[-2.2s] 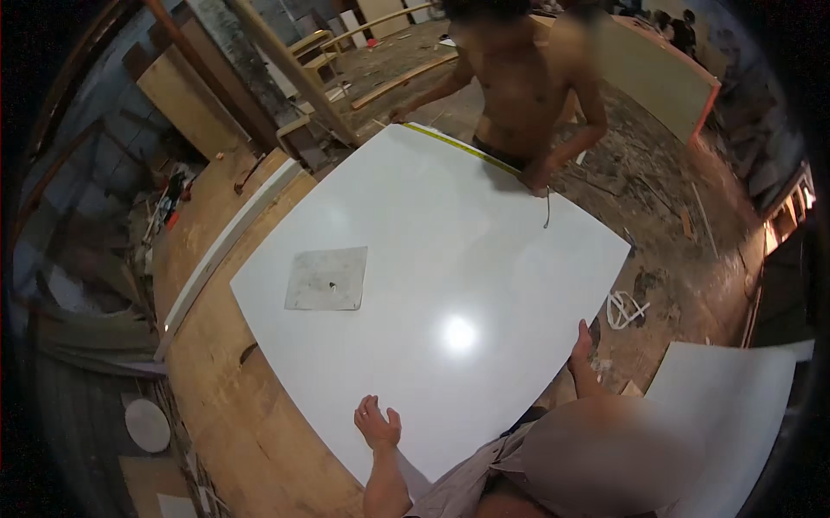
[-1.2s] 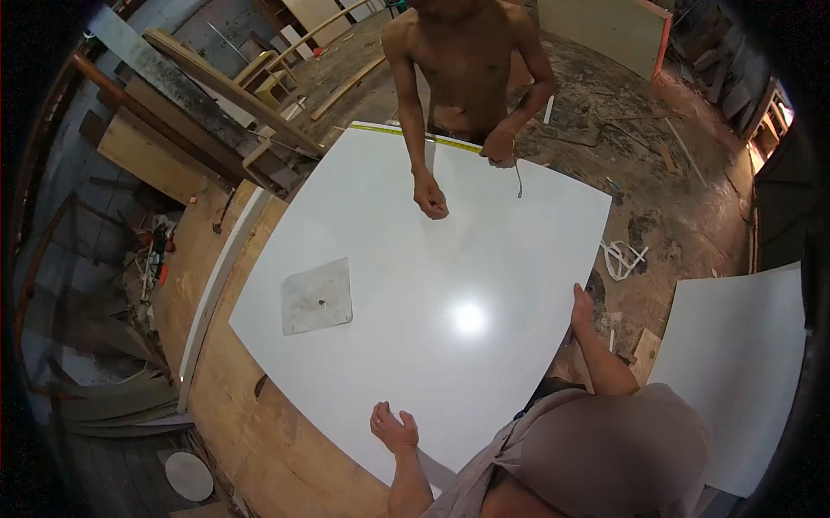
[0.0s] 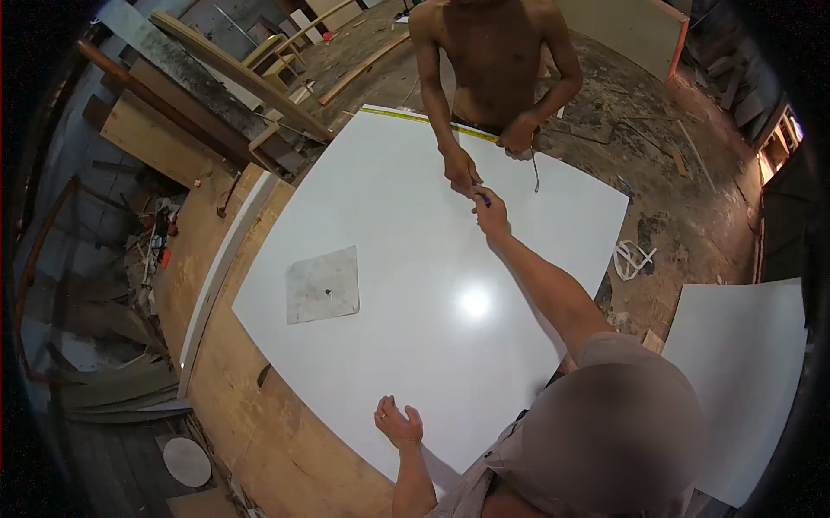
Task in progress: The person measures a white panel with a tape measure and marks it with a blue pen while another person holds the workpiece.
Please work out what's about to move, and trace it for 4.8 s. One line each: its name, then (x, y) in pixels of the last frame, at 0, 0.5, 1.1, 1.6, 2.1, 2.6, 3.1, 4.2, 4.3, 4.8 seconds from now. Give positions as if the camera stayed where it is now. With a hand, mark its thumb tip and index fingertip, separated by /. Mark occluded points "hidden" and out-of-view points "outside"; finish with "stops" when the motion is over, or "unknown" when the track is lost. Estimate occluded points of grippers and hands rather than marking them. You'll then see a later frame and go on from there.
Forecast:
blue pen: (482, 196) (416, 119) (442, 120) (444, 119) (444, 120) (438, 123) (433, 126) (439, 113) (441, 112) (463, 140)
tape measure with yellow blade: (511, 144) (512, 144) (509, 145) (511, 145) (511, 146) (501, 150) (503, 153) (463, 121) (457, 122) (484, 132)
right hand: (474, 195)/(472, 187) (499, 296)/(493, 286) (573, 277)/(576, 264) (574, 277)/(577, 264) (573, 278)/(576, 265) (570, 276)/(572, 263) (580, 267)/(581, 258) (578, 275)/(579, 264) stops

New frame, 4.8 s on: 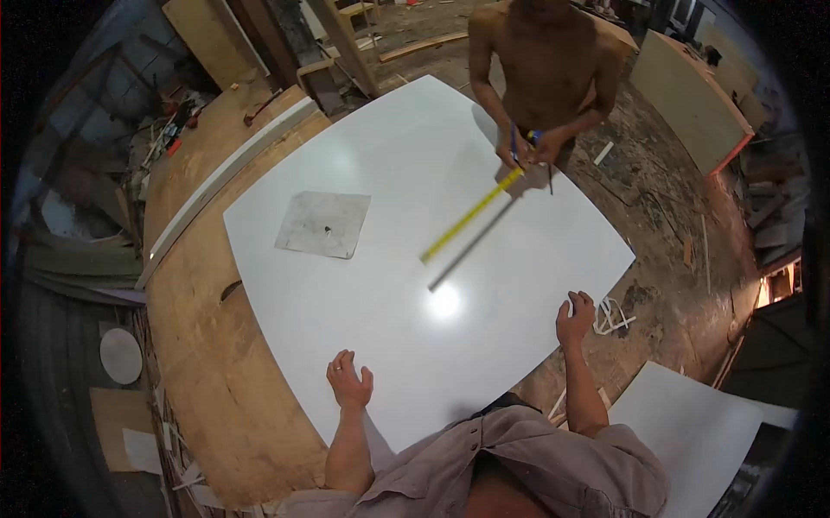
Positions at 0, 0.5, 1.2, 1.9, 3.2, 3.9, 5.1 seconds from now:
blue pen: (514, 141) (495, 317) (509, 333) (491, 357) (487, 332) (490, 338) (440, 122)
tape measure with yellow blade: (536, 142) (597, 199) (589, 262) (603, 293) (614, 271) (614, 272) (580, 202)
left hand: (364, 369)/(352, 355) (362, 369)/(353, 354) (366, 361)/(356, 347) (365, 359)/(360, 347) (354, 351)/(350, 340) stops
right hand: (567, 303)/(572, 294) (569, 303)/(574, 294) (495, 392)/(513, 380) (462, 449)/(467, 444) (473, 454)/(474, 452) (479, 454)/(476, 455) (478, 452)/(482, 452)

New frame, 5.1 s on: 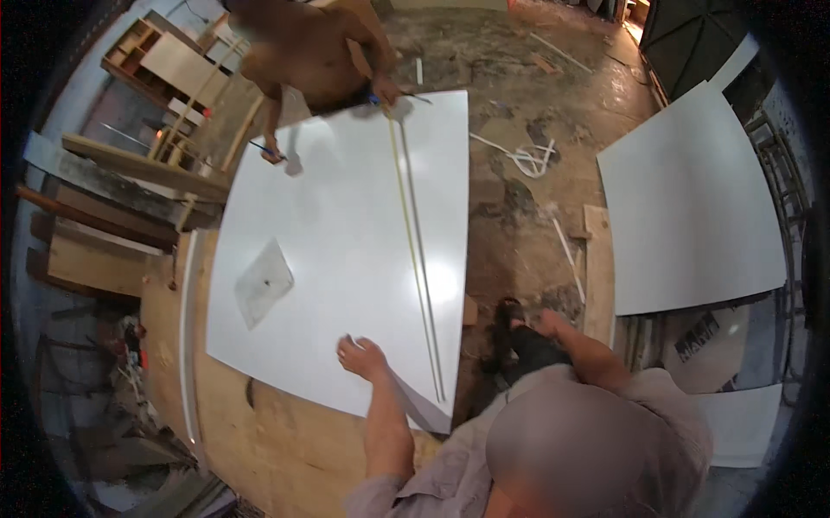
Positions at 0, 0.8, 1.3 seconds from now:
blue pen: (265, 149) (228, 159) (232, 172)
tape measure with yellow blade: (381, 97) (307, 122) (304, 132)
right hand: (528, 325)/(535, 324) (494, 211)/(495, 209) (470, 186)/(474, 196)

